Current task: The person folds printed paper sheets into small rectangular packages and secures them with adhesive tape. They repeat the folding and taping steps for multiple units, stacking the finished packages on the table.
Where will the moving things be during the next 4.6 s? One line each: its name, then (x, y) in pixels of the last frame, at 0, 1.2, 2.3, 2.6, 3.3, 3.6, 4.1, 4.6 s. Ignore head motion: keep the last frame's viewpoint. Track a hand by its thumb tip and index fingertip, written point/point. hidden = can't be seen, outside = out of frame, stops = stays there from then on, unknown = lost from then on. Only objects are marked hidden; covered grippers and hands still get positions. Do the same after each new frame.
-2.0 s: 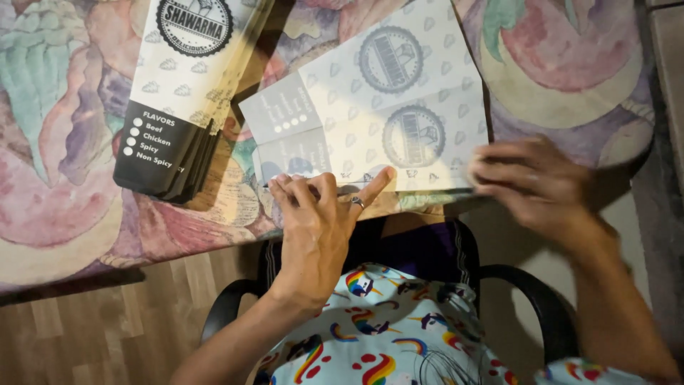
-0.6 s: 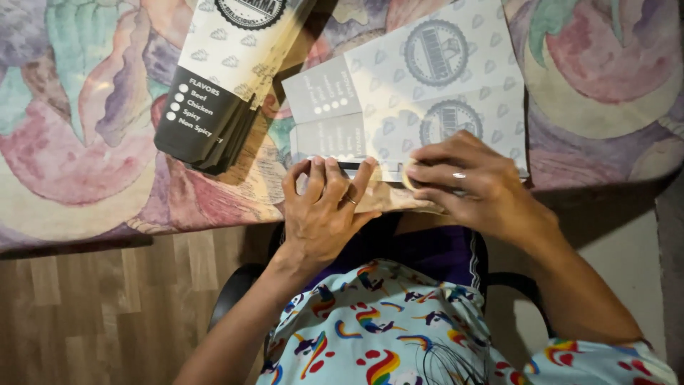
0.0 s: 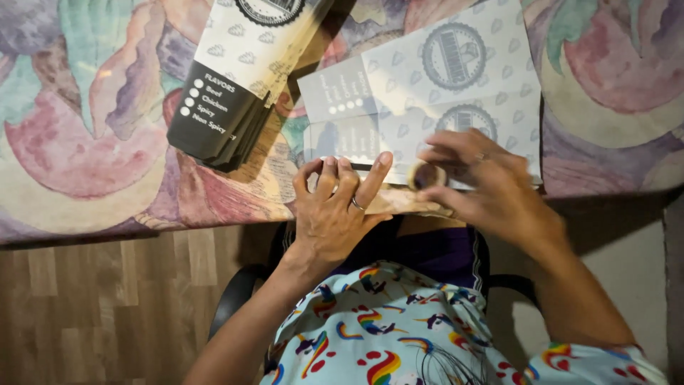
small cream tape roll: (426, 176) (306, 156) (287, 157) (277, 150) (274, 158) stops
left hand: (397, 216)/(385, 158) (317, 169)/(308, 148) (297, 171)/(291, 150) (293, 181)/(308, 163) (331, 171)/(335, 177) (352, 151)/(359, 146) (405, 210)/(390, 184) (400, 209)/(389, 182)
right hand: (425, 200)/(430, 135) (418, 190)/(417, 173) (416, 185)/(414, 173) (419, 170)/(419, 171) (409, 179)/(427, 179) (411, 177)/(430, 179) (417, 172)/(424, 171) (400, 163)/(420, 172)

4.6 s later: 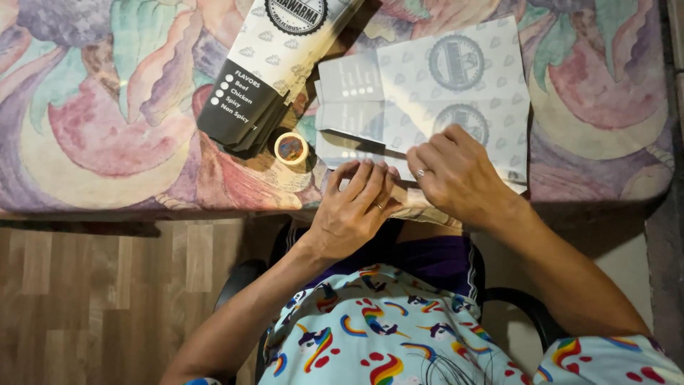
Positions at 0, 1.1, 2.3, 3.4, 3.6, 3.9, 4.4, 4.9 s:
printed shawarma wrapper sheet: (425, 103) (423, 101) (430, 124) (432, 127) stops
left hand: (402, 199)/(394, 173) (411, 173)/(392, 141) (366, 140)/(368, 139) (366, 140)/(363, 147) (361, 144)/(360, 154) (372, 148)/(376, 151) (378, 148)/(390, 144) (385, 159)/(395, 144)
right hand: (404, 158)/(421, 168) (413, 41)/(417, 40) (412, 150)/(414, 154) (486, 170)/(483, 172) (488, 177)/(484, 172) (479, 170)/(483, 162) (501, 183)/(494, 172) (496, 180)/(492, 173)

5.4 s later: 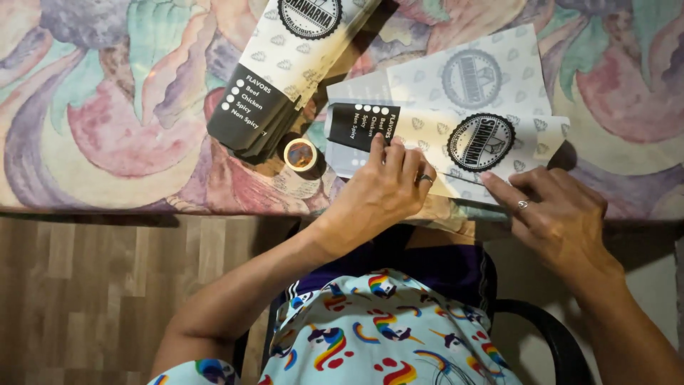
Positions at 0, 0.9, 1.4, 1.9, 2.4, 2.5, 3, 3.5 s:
left hand: (414, 169)/(418, 160) (409, 194)/(431, 167) (401, 187)/(434, 166) (414, 185)/(437, 174) (397, 182)/(438, 155) (404, 180)/(437, 156) (408, 180)/(438, 156) (406, 180)/(430, 166)
right hand: (529, 198)/(484, 179) (363, 171)/(345, 145) (378, 136)/(367, 115) (337, 119)/(318, 107) (532, 130)/(536, 129) (470, 126)/(471, 116) (445, 122)/(429, 104) (337, 129)/(334, 124)

